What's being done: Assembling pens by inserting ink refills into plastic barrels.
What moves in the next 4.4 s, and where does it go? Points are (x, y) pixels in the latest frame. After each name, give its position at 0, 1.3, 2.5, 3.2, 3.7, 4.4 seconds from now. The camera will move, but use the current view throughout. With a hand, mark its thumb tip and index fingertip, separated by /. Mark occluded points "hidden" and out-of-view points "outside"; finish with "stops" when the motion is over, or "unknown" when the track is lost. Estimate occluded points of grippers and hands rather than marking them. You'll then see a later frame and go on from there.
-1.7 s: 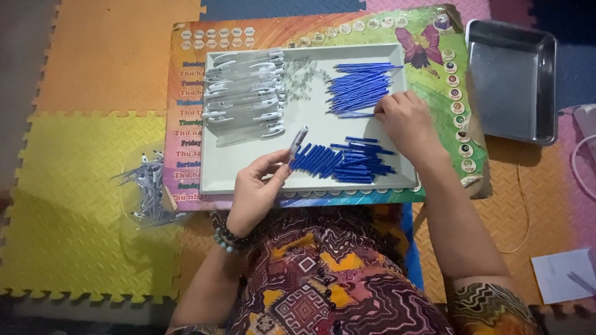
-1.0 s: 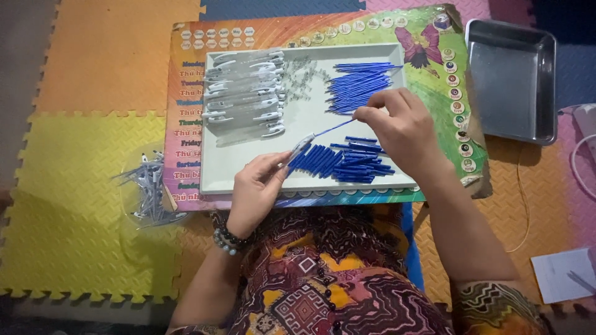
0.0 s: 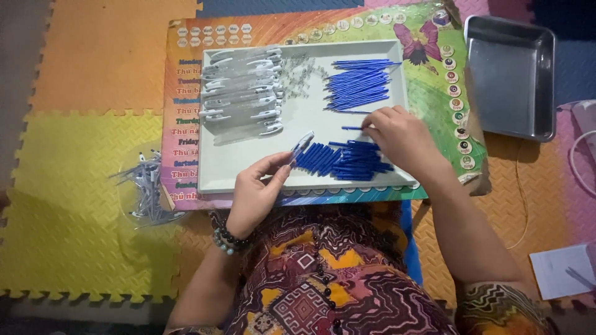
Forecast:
clear pen barrel with white clip: (297, 152) (304, 156) (186, 142) hidden hidden hidden
clear pen barrel with white clip: (248, 136) (248, 136) (248, 136) (248, 136) (250, 136) (267, 141)
short blue plastic pen tube: (357, 128) (325, 141) hidden hidden hidden hidden
small metal spring: hidden hidden hidden hidden (313, 96) (305, 108)
left hand: (288, 167)/(290, 153) (290, 169)/(295, 157) (184, 163)/(181, 151) (131, 157)/(120, 144) (249, 145)/(251, 136) (263, 149)/(268, 143)
right hand: (365, 130)/(369, 125) (336, 138)/(329, 134) (351, 120)/(348, 113) (323, 89)/(322, 89) (313, 95)/(317, 92) (307, 104)/(309, 103)

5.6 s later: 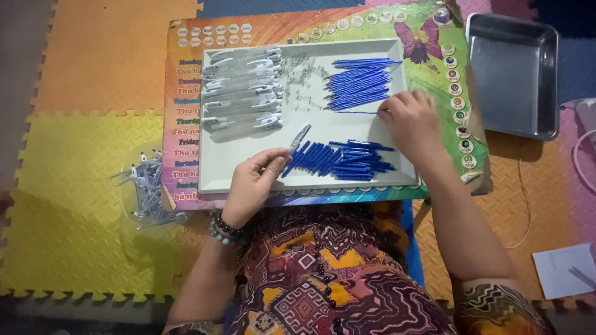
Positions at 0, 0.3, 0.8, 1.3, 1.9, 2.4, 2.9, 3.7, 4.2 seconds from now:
clear pen barrel with white clip: (293, 147) (294, 150) (296, 152) (307, 157) (299, 154) (290, 155) (301, 157) (306, 161) (306, 160)
thin blue ink refill: (362, 113) (343, 121) (344, 124) (326, 140) (300, 153) (291, 158) hidden hidden hidden
short blue plastic pen tube: (363, 142) (363, 142) (363, 142) (364, 142) (364, 141) (365, 140) (346, 129) (337, 136) (330, 141)
left hand: (283, 158)/(289, 151) (284, 160)/(289, 153) (284, 159)/(290, 153) (292, 166)/(301, 159) (288, 165)/(295, 158) (285, 158)/(292, 151) (292, 166)/(296, 158) (292, 172)/(301, 163) (291, 171)/(300, 162)
right hand: (379, 110)/(383, 107) (361, 114)/(365, 112) (363, 115)/(364, 111) (345, 123)/(336, 124) (377, 140)/(380, 138) (373, 143)/(378, 139) (359, 129)/(355, 126) (349, 131)/(348, 124) (338, 139)/(330, 135)

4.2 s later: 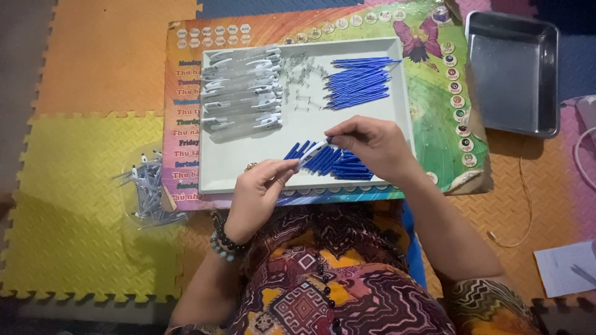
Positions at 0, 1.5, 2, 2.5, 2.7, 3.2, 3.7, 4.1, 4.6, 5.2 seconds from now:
clear pen barrel with white clip: (305, 159) (152, 187) hidden hidden hidden hidden hidden hidden hidden hidden
clear pen barrel with white clip: (237, 122) (237, 122) (238, 120) (223, 125) (222, 130) (281, 162) (277, 163) (276, 163) (286, 162) (290, 165)
thin blue ink refill: hidden hidden hidden hidden hidden hidden hidden (359, 107) (334, 130) (334, 136)
small metal spring: hidden (322, 100) (323, 110) (329, 109) (322, 124) (298, 145) hidden hidden hidden hidden
left hand: (290, 170)/(299, 161) (149, 202)/(148, 200) (209, 129)/(210, 114) (207, 126)/(203, 117) (230, 133)/(222, 122) (292, 162)/(298, 138) (283, 162)/(286, 134) (280, 164)/(283, 139) (288, 168)/(292, 145) (290, 170)/(296, 150)
right hand: (337, 138)/(329, 134) (323, 103)/(324, 99) (328, 108)/(327, 107) (338, 111)/(334, 106) (330, 120)/(329, 116) (305, 140)/(302, 140) (351, 104)/(349, 104) (378, 101)/(383, 97) (352, 117)/(352, 114) (353, 119)/(348, 119)

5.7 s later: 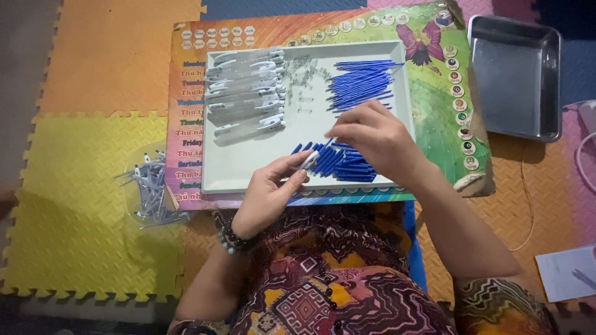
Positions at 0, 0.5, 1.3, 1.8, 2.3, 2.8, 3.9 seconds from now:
short blue plastic pen tube: (366, 142) (366, 141) (333, 152) (330, 154) (331, 156) (325, 159) (319, 150)
right hand: (338, 131)/(328, 135) (375, 142)/(376, 137) (345, 146)/(338, 146) (339, 146)/(336, 140) (339, 153)/(339, 146) (331, 159)/(326, 152) (324, 148)/(321, 144)

